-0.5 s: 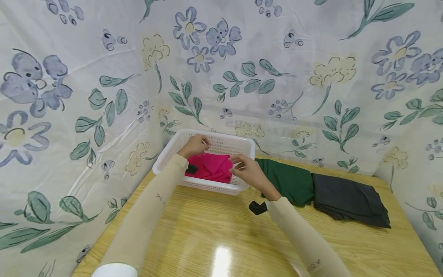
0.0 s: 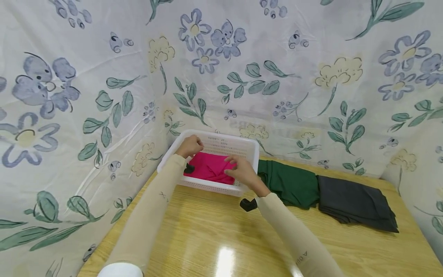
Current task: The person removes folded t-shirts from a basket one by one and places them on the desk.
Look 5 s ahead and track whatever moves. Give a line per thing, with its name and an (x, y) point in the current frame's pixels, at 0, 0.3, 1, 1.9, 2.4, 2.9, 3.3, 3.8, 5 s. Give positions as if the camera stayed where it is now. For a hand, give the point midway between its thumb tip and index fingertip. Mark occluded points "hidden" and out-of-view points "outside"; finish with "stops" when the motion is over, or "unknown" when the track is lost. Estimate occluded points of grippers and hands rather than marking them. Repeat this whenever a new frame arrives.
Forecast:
folded pink t-shirt: (212, 168) (212, 168) (212, 168) (211, 169) (211, 169) (212, 168) (214, 163) (218, 160) (245, 164)
left hand: (192, 148) (187, 150) (189, 155) (192, 161) (194, 162) (195, 159) (195, 154) (198, 151) (222, 154)
right hand: (214, 165) (213, 168) (211, 171) (211, 170) (210, 169) (212, 167) (214, 161) (220, 156) (249, 161)

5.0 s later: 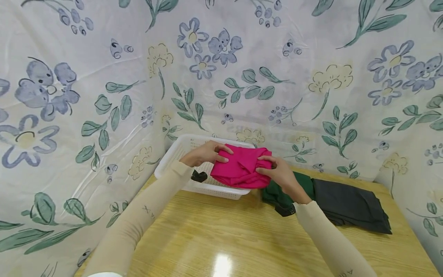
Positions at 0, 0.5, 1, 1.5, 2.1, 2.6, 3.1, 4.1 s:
folded pink t-shirt: (242, 166) (251, 171) (263, 177) (275, 185) (290, 196) (303, 209) (312, 221) (314, 232)
left hand: (219, 157) (228, 162) (238, 168) (248, 177) (263, 188) (275, 199) (282, 211) (281, 221)
right hand: (245, 164) (255, 168) (267, 174) (278, 182) (293, 194) (305, 205) (313, 218) (316, 227)

